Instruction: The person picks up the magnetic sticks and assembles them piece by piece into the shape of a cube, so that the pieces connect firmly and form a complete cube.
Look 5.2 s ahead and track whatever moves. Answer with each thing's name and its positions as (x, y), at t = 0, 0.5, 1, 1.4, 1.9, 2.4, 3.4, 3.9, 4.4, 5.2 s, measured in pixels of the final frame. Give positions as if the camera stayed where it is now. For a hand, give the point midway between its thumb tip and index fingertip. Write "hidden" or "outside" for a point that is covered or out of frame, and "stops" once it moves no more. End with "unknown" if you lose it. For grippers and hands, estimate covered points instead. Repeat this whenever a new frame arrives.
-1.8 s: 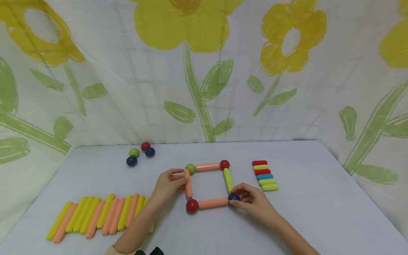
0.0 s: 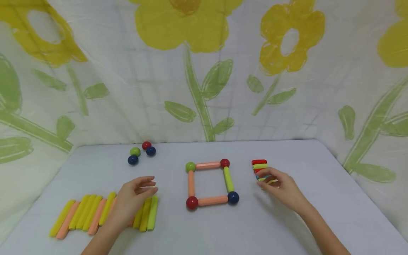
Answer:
long lime-green magnetic stick: (153, 213) (155, 213) (167, 213) (167, 209) (182, 192) (202, 184) (202, 189) stops
short lime-green magnetic stick: (269, 186) (269, 186) (269, 187) (268, 187) (253, 181) (234, 176) (219, 171) (218, 167) (219, 169) (218, 172)
left hand: (153, 182) (157, 200) (172, 211) (171, 207) (185, 191) (204, 182) (208, 182) (203, 178) (188, 169) (187, 168)
right hand: (255, 181) (271, 185) (267, 188) (266, 187) (252, 182) (231, 178) (220, 167) (219, 163) (223, 165) (226, 169)

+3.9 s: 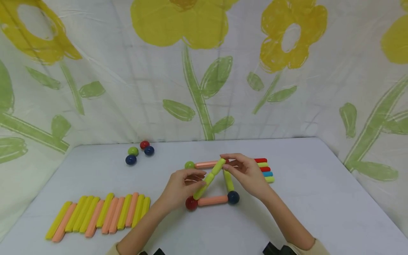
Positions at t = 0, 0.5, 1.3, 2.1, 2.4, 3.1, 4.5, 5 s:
long yellow magnetic stick: (145, 211) (145, 211) (145, 211) (145, 211) (145, 211) (151, 215) (170, 198) (180, 180)
left hand: (202, 179) (187, 169) (187, 168) (162, 158) (148, 174) (155, 200) (169, 197) (179, 170)
right hand: (219, 163) (223, 165) (225, 169) (225, 166) (225, 166) (225, 176) stops

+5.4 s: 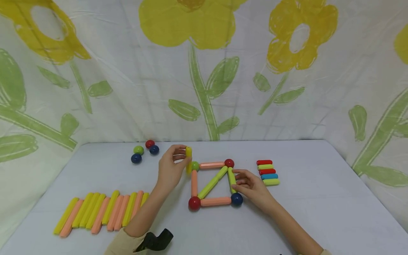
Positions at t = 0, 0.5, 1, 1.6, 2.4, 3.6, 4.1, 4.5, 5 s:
long yellow magnetic stick: (189, 161) (193, 153) stops
dark blue magnetic ball: (136, 158) (136, 158) (136, 158) (137, 158) (138, 159) (141, 142) (169, 132) (188, 137) (192, 140)
left hand: (186, 153) (190, 148) (190, 147) (152, 128) (133, 151) (139, 139) (167, 131) (187, 137) (190, 140)

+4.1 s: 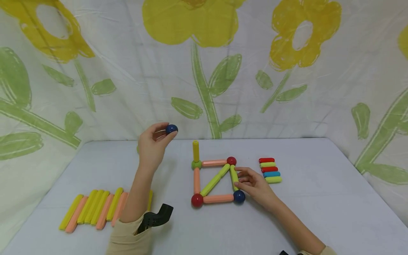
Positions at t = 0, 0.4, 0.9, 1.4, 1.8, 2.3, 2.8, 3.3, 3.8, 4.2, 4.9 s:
dark blue magnetic ball: (171, 130) (191, 135) (194, 138) stops
long yellow magnetic stick: (150, 201) (150, 201) (150, 201) (150, 201) (150, 201) (150, 201) (147, 209) (163, 205) (169, 199) (184, 193) (196, 188)
left hand: (170, 129) (190, 135) (193, 137) (181, 135) (169, 141) (152, 171) (153, 190) (167, 203) (171, 196) (183, 183) (197, 179)

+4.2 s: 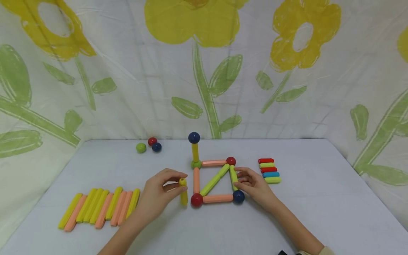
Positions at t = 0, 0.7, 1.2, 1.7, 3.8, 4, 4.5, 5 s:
long yellow magnetic stick: (184, 193) (196, 187) stops
dark blue magnetic ball: (157, 147) (157, 147) (157, 147) (157, 147) (170, 149) (174, 153) (187, 167) (194, 173)
left hand: (183, 182) (197, 179) (189, 171) (157, 142) (168, 149) (171, 153) (184, 167) (191, 173)

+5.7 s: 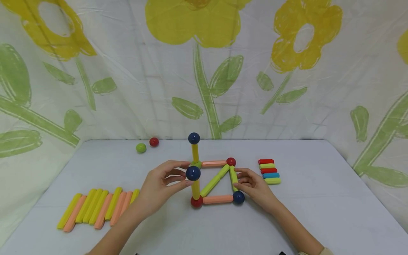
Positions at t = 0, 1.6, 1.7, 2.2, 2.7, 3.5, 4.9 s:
long pink magnetic stick: hidden (153, 205) (154, 205) (160, 197) (177, 163) (191, 155) (194, 156)
left hand: (188, 174) (157, 202) (158, 201) (163, 183) (169, 152) (184, 147) (132, 181)

